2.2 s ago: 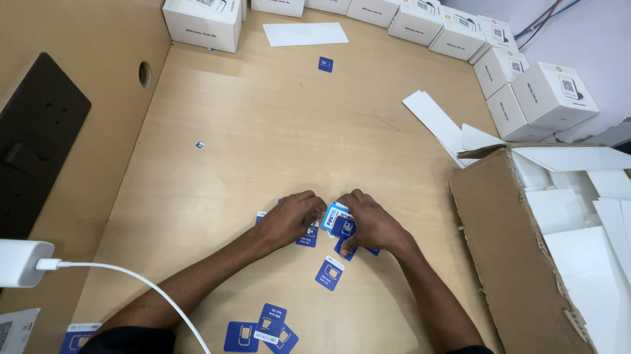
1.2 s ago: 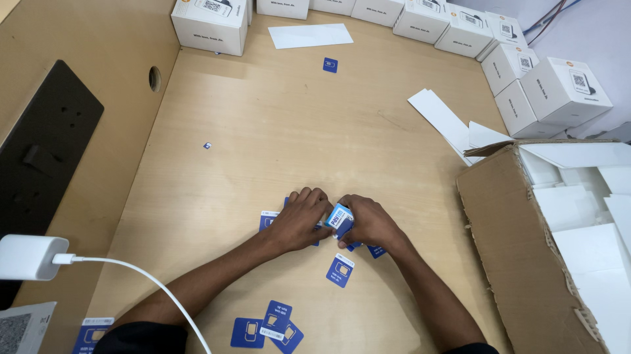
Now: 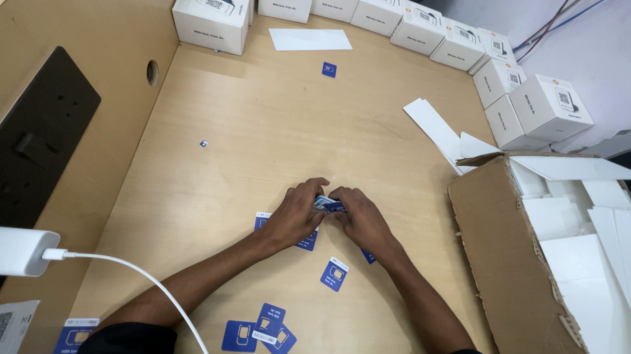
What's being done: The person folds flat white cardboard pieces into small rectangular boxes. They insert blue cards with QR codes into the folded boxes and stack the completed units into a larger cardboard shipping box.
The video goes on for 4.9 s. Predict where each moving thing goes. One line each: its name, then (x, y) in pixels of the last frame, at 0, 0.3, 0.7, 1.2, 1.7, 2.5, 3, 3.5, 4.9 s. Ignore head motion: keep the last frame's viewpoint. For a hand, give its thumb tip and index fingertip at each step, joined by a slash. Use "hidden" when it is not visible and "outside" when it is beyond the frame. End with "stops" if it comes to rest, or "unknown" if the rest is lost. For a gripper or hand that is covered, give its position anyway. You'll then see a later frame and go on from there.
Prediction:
stack of blue cards: (330, 205) (335, 208) (340, 206) (462, 218) outside outside hidden hidden hidden
flat white cardboard strip: (437, 131) (437, 131) (437, 131) (437, 131) (437, 131) (437, 131) (436, 130) (435, 139) (341, 201)
left hand: (323, 217)/(326, 187) (320, 210)/(326, 198) (319, 212)/(330, 192) (332, 217)/(336, 204) (327, 222)/(330, 215) (330, 225)/(332, 220) (328, 221)/(330, 216) (329, 220)/(332, 216) (331, 218)/(333, 204)
right hand: (332, 216)/(332, 200) (338, 216)/(339, 203) (346, 212)/(342, 197) (467, 228)/(470, 207) outside (616, 267)/outside (394, 147)/(417, 133) (395, 145)/(421, 137) (405, 155)/(423, 147)

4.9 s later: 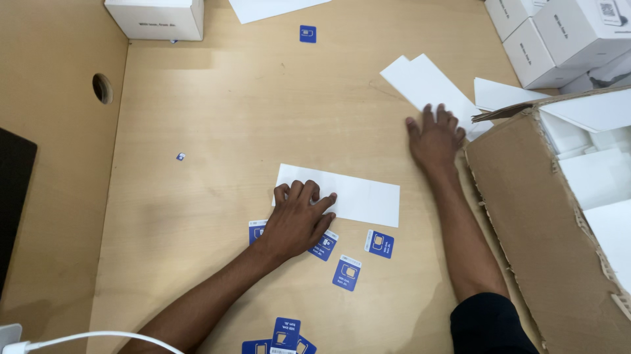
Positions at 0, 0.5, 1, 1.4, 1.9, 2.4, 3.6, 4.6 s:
flat white cardboard strip: (337, 195) (341, 206) (346, 208) (349, 214) (343, 212) (340, 216) (348, 183) (343, 187)
flat white cardboard strip: (441, 97) (334, 157) (334, 162) (342, 167) (344, 178) (339, 197) (348, 180) (343, 183)
left hand: (329, 216)/(330, 198) (333, 224)/(334, 204) (338, 228)/(334, 202) (339, 231)/(334, 199) (335, 223)/(320, 191) (335, 216)/(305, 175) (301, 182)/(276, 158) (292, 186)/(282, 166)
right hand: (408, 122)/(428, 109) (334, 195)/(345, 173) (354, 200)/(354, 147) (353, 198)/(362, 152) (359, 206)/(355, 164) (349, 234)/(344, 178) (356, 186)/(352, 170) (376, 197)/(400, 163)

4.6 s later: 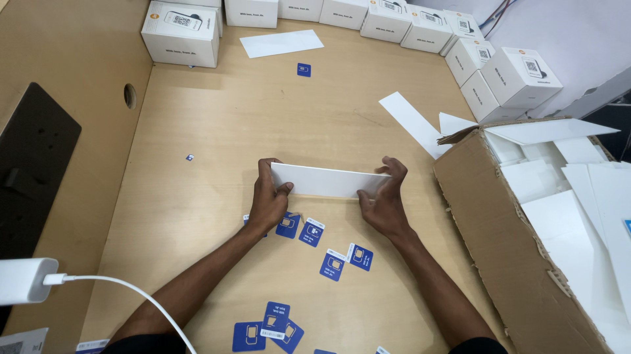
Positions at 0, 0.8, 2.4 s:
flat white cardboard strip: (329, 183) (599, 163) hidden
flat white cardboard strip: (329, 180) (602, 159) hidden
left hand: (286, 183)/(278, 165) (318, 203)/(316, 182) (314, 222)/(316, 208)
right hand: (357, 192)/(376, 162) (569, 196)/(613, 173) unknown

